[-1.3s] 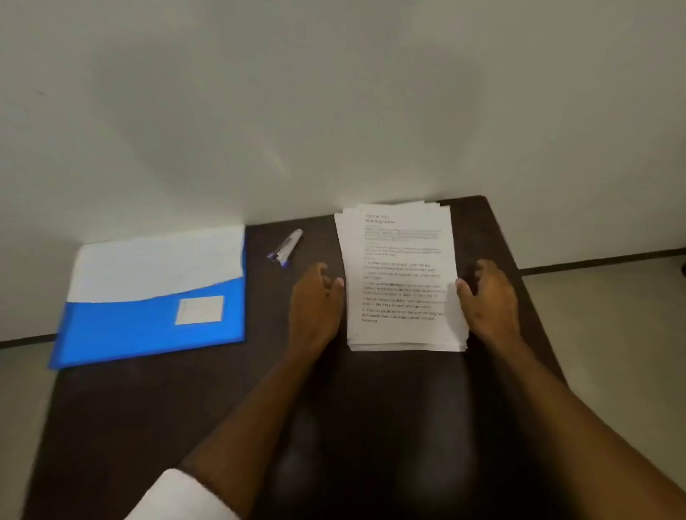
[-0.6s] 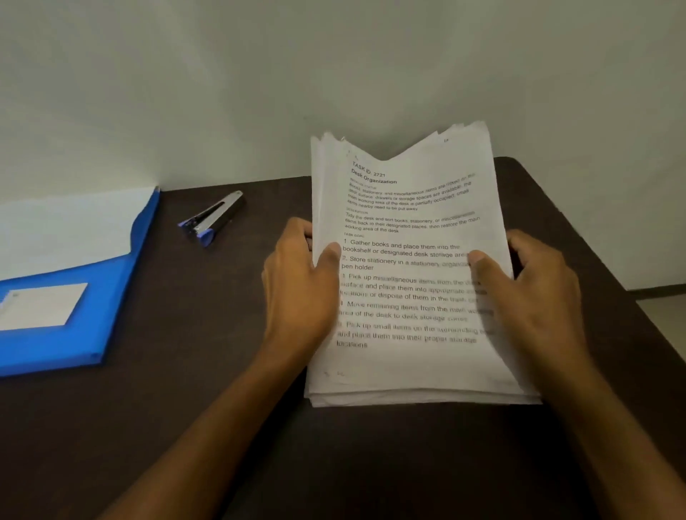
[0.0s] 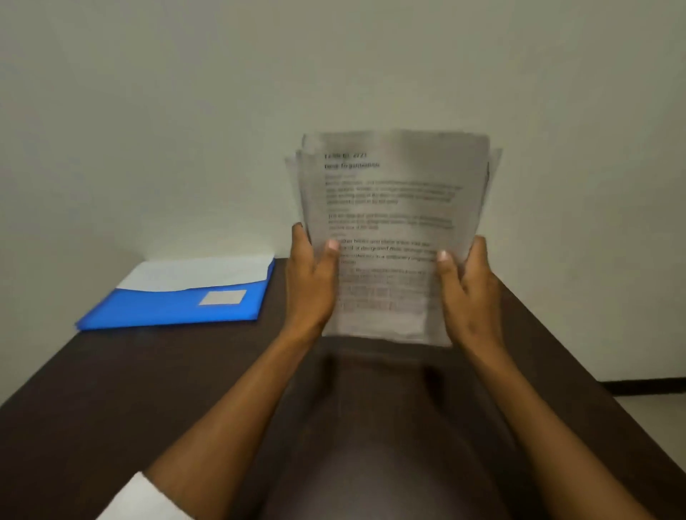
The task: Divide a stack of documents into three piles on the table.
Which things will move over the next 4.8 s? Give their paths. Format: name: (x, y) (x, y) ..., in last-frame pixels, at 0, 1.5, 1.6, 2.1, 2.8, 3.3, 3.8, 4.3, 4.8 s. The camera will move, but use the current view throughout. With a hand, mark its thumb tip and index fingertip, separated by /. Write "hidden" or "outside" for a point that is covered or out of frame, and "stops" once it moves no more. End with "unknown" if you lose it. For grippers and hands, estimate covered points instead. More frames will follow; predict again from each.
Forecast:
stack of printed documents: (390, 236) (417, 292) (417, 291) (409, 277) (336, 323) (333, 328) (331, 343) (329, 341) (327, 339)
Desk Organization sheet: (390, 236) (417, 292) (417, 291) (410, 277) (334, 323) (332, 323) (475, 341) (515, 392) (492, 382)
left hand: (333, 240)/(325, 232) (376, 279)/(382, 277) (375, 277)/(381, 276) (370, 275)/(376, 266) (287, 312)/(300, 304) (286, 310)/(299, 297) (289, 302)/(301, 298) (283, 300)/(295, 293) (281, 298)/(294, 291)
right hand: (446, 251)/(451, 253) (458, 286)/(450, 276) (458, 283)/(449, 273) (453, 279)/(455, 267) (389, 314)/(387, 306) (394, 321)/(387, 309) (529, 336)/(519, 340) (557, 388)/(560, 382) (378, 306)/(386, 289)

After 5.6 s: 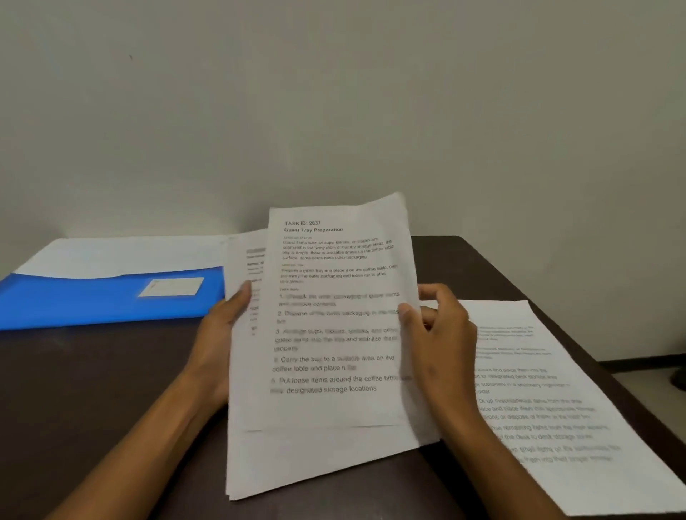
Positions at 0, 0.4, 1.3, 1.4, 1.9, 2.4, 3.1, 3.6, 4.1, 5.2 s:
stack of printed documents: (322, 359) (316, 354) (319, 354) (319, 352) (250, 362) (161, 302) (251, 327) (264, 341) (270, 341) (255, 338)
Guest Tray Preparation sheet: (338, 316) (527, 342) (544, 403) stops
small-print sheet with thin gray header: (244, 354) (314, 353) (318, 353) (319, 352) (358, 327) (388, 416) (370, 446) stops
Wipe the Coffee Table sheet: hidden hidden hidden hidden (228, 362) (145, 309) (236, 334) (249, 337) (255, 330) (499, 332)
left hand: (256, 288)/(282, 283) (256, 290)/(278, 284) (253, 287)/(275, 282) (253, 287)/(275, 282) (229, 280)/(254, 282) (83, 266)/(119, 266) (184, 275)/(216, 275) (199, 277)/(226, 279) (201, 282)/(229, 281) (205, 283)/(226, 274)
right hand: (406, 302)/(410, 296) (588, 320)/(587, 328) (415, 322)/(423, 313) (382, 315)/(399, 304) (422, 304)/(425, 312) (437, 372)/(449, 385) (345, 300)/(319, 316) (321, 323)/(322, 311) (329, 324)/(330, 308) (557, 311)/(553, 325)

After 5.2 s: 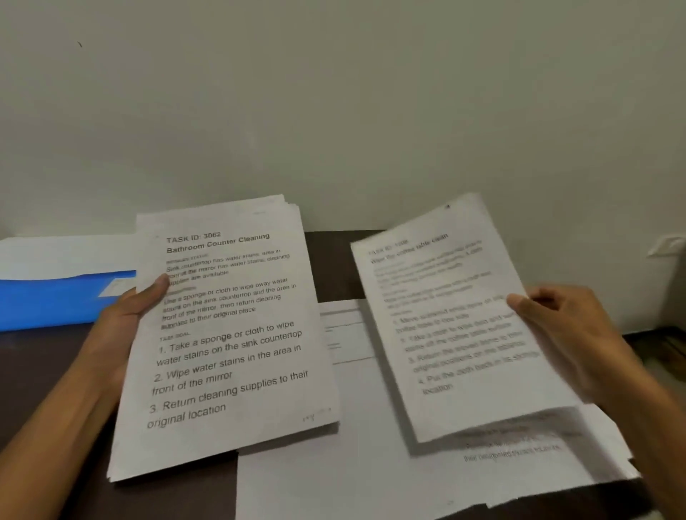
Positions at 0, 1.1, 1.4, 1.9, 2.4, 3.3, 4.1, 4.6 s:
stack of printed documents: (225, 335) (231, 326) (233, 326) (188, 348) (220, 326) (238, 337) (245, 336) (139, 286)
Wipe the Coffee Table sheet: (456, 319) (441, 375) (441, 375) (441, 375) (441, 375) hidden hidden hidden
Bathroom Counter Cleaning sheet: (225, 338) (219, 332) (204, 328) (255, 299) (515, 336) (487, 386) stops
Replace Shoelaces sheet: hidden hidden hidden (142, 347) (225, 334) (248, 341) (224, 334) (304, 337)
left hand: (171, 281)/(193, 272) (163, 277)/(189, 268) (171, 277)/(192, 267) (168, 277)/(196, 271) (151, 276)/(175, 267) (176, 278)/(201, 270) (181, 274)/(206, 268) (65, 267)/(95, 258)
right hand: (512, 298)/(509, 312) (286, 299)/(307, 289) (307, 295)/(313, 292) (348, 284)/(349, 293) (558, 319)/(560, 338) (442, 325)/(447, 323) (332, 301)/(340, 309) (398, 310)/(400, 328)

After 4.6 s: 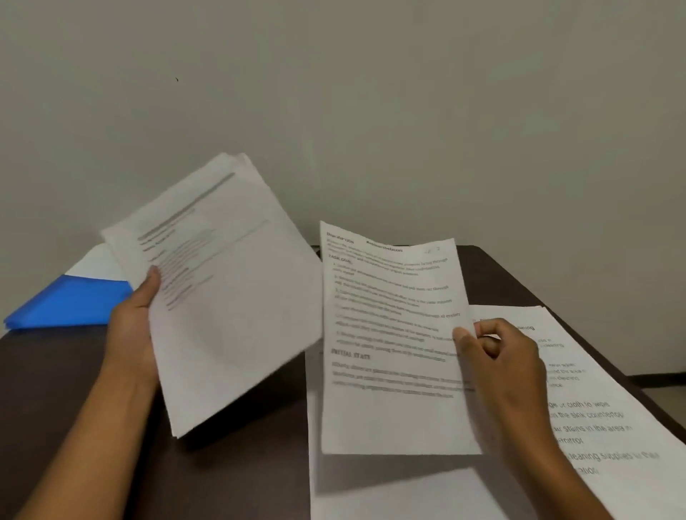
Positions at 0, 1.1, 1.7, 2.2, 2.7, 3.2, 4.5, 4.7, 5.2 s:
stack of printed documents: (220, 289) (252, 300) (313, 340) (318, 340) (267, 338) (212, 284) (231, 347) (236, 325) (242, 295)
Replace Shoelaces sheet: (399, 343) (567, 388) (520, 370) stops
small-print sheet with thin gray header: (225, 295) (260, 307) (321, 346) (321, 337) (377, 324) (401, 396) (343, 453) (343, 453) hidden
small-print sheet with thin gray header: hidden hidden hidden hidden (263, 335) (213, 287) (308, 320) (355, 333) (385, 386)
Blinkit sheet with QR codes: hidden hidden hidden hidden hidden hidden (216, 364) (244, 326) (242, 298)
left hand: (164, 270)/(186, 263) (200, 278)/(218, 273) (258, 284)/(279, 280) (261, 282)/(277, 275) (237, 277)/(259, 270) (136, 264)/(161, 254) (224, 274)/(251, 270) (195, 266)/(220, 263) (150, 259)/(187, 253)
right hand: (462, 325)/(464, 343) (620, 371)/(629, 383) (473, 323)/(475, 333) (384, 306)/(397, 306) (443, 310)/(442, 321) (465, 380)/(476, 388) (393, 297)/(394, 308) (442, 308)/(443, 329) (466, 404)/(482, 408)

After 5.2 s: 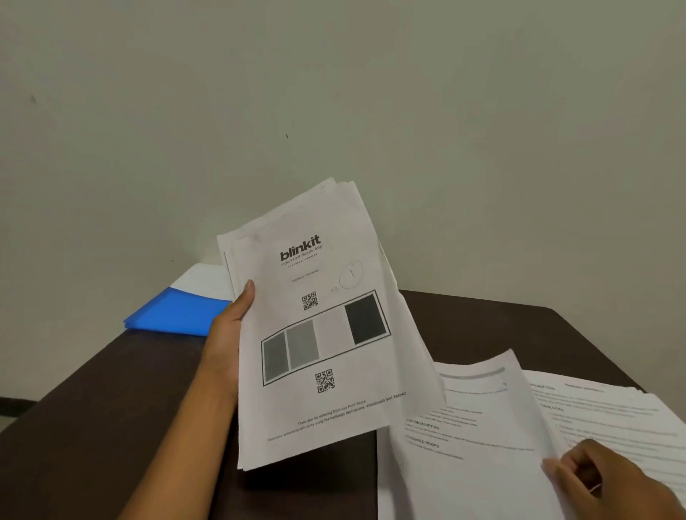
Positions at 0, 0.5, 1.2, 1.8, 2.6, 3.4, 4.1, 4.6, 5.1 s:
stack of printed documents: (325, 327) (349, 349) (166, 413) (144, 379) (183, 420) (119, 454) (138, 360) (182, 391) (181, 401)
small-print sheet with thin gray header: (472, 445) (466, 473) stops
Blinkit sheet with QR codes: (325, 330) (350, 355) (282, 399) (305, 484) outside outside hidden hidden hidden
1573 Peel the Onion Skin sheet: hidden hidden (115, 417) (78, 384) (130, 411) (179, 408) (280, 484) (419, 437) (419, 437)
Wipe Dining Table sheet: hidden hidden hidden hidden hidden (129, 445) (154, 365) (197, 396) (179, 406)
left hand: (256, 284)/(284, 282) (290, 290)/(308, 289) (172, 323)/(202, 317) (66, 336)/(109, 332) (120, 341)/(155, 336) (130, 356)/(158, 344) (62, 330)/(93, 322) (110, 340)/(139, 333) (117, 342)/(146, 335)
right hand: (548, 487)/(571, 496) (463, 364)/(470, 363) (371, 370)/(376, 383) (364, 454)/(386, 466) (281, 390)/(288, 400) (320, 389)/(314, 397) (378, 441)/(395, 442) (295, 407)/(304, 402) (254, 383)/(276, 379)

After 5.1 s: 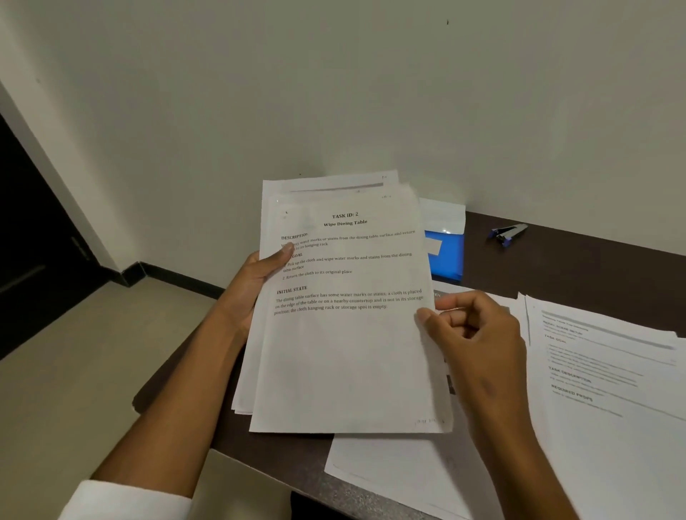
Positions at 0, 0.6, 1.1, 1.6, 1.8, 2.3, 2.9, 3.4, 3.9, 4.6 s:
stack of printed documents: (343, 306) (330, 312) (423, 335) (529, 360) (605, 401) (622, 427) (598, 419) (540, 398) (576, 412) (624, 442)
Wipe Dining Table sheet: (349, 311) (368, 313) outside outside outside outside outside outside hidden hidden
Bed Linen Organization sheet: hidden (262, 339) (403, 355) (556, 372) (644, 417) (667, 442) (648, 426) outside outside outside
right hand: (424, 305)/(441, 304) (445, 309)/(451, 317) outside outside outside outside outside outside outside outside

